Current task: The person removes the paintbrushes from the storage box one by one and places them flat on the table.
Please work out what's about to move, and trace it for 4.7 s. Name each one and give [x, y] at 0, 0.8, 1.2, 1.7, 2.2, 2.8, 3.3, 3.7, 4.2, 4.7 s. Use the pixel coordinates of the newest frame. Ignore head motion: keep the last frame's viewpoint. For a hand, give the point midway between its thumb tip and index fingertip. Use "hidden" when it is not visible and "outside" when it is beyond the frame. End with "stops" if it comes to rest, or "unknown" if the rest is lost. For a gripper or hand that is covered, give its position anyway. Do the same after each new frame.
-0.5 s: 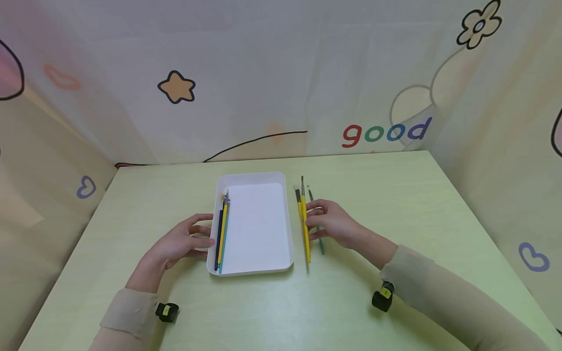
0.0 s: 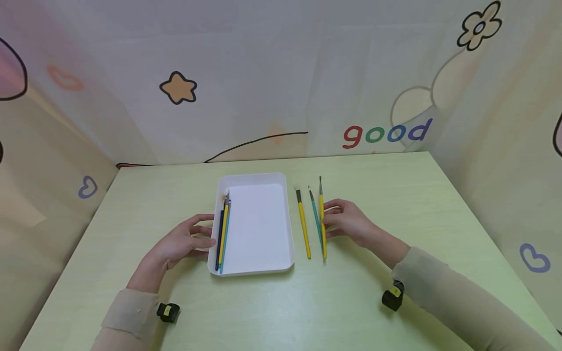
right hand: [322, 210] [328, 212] [330, 214] [331, 215] [329, 214] [327, 216] [329, 216] [329, 212] [324, 204] [300, 197]

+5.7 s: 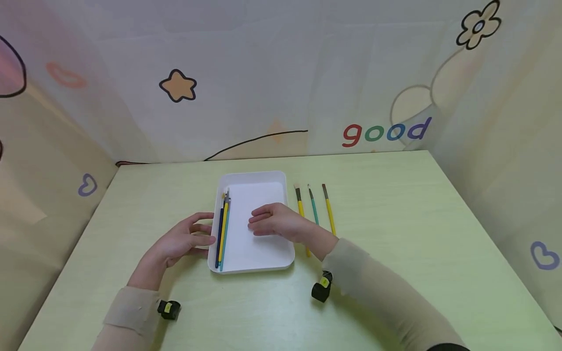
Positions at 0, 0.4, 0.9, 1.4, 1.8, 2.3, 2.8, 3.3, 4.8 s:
dark blue paintbrush: [220, 230] [220, 230] [220, 230] [220, 230] [220, 230] [220, 230] [220, 229] [221, 229] [246, 220]
right hand: [257, 218] [245, 220] [237, 219] [235, 218] [232, 218] [227, 222] [225, 223] [227, 221] [251, 209]

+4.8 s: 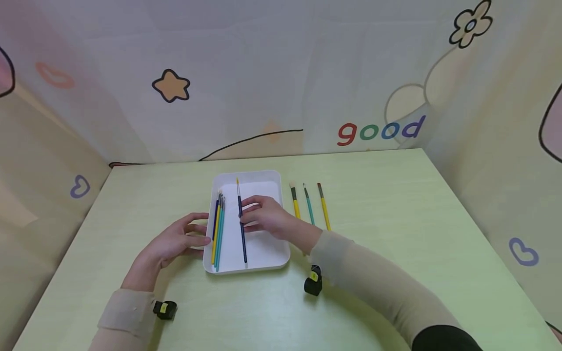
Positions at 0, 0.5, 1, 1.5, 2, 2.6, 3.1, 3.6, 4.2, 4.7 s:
dark blue paintbrush: [241, 220] [257, 217] [273, 214] [295, 211] [318, 209] [334, 212] [339, 213] [341, 213] [341, 215] [336, 217]
right hand: [246, 210] [261, 205] [275, 203] [296, 199] [318, 198] [332, 201] [336, 202] stops

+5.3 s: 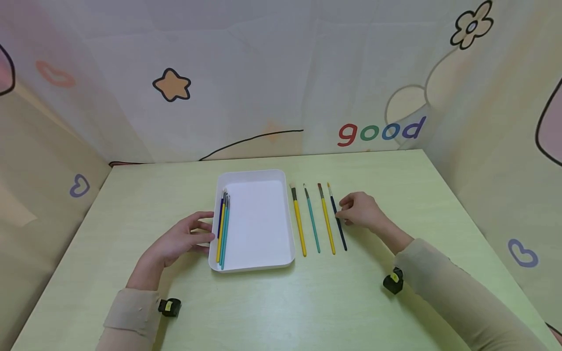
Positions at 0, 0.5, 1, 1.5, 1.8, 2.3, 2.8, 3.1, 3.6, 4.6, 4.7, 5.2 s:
right hand: [337, 208] [336, 207] [336, 207] [336, 207] [333, 204] [319, 202] [305, 204] [296, 204] [283, 207] [250, 211] [248, 213] [239, 213]

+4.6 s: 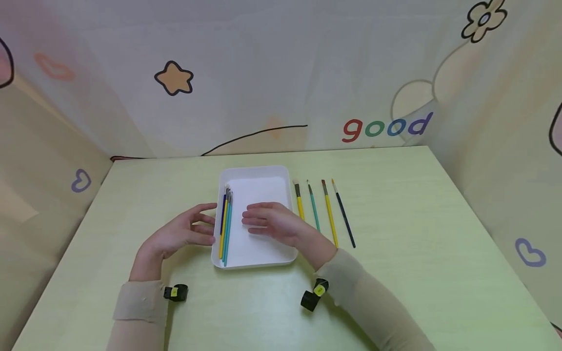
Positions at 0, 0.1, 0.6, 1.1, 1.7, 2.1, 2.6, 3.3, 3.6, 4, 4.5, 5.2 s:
teal paintbrush: [228, 228] [228, 228] [228, 228] [228, 228] [228, 228] [228, 228] [221, 230] [221, 228] [222, 228] [222, 225] [227, 220] [255, 200]
right hand: [253, 208] [251, 210] [242, 209] [240, 211] [235, 220] [232, 229] [227, 238] [225, 235] [224, 235] [227, 232] [234, 229] [259, 208]

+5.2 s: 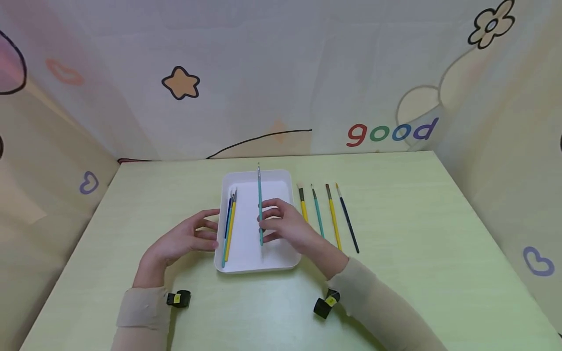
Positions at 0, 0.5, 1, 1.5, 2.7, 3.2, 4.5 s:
teal paintbrush: [260, 205] [303, 196] [332, 186] [350, 184] [361, 203] [361, 210] [359, 214]
right hand: [263, 212] [304, 198] [331, 189] [347, 188] [359, 206] [358, 213] [354, 212]

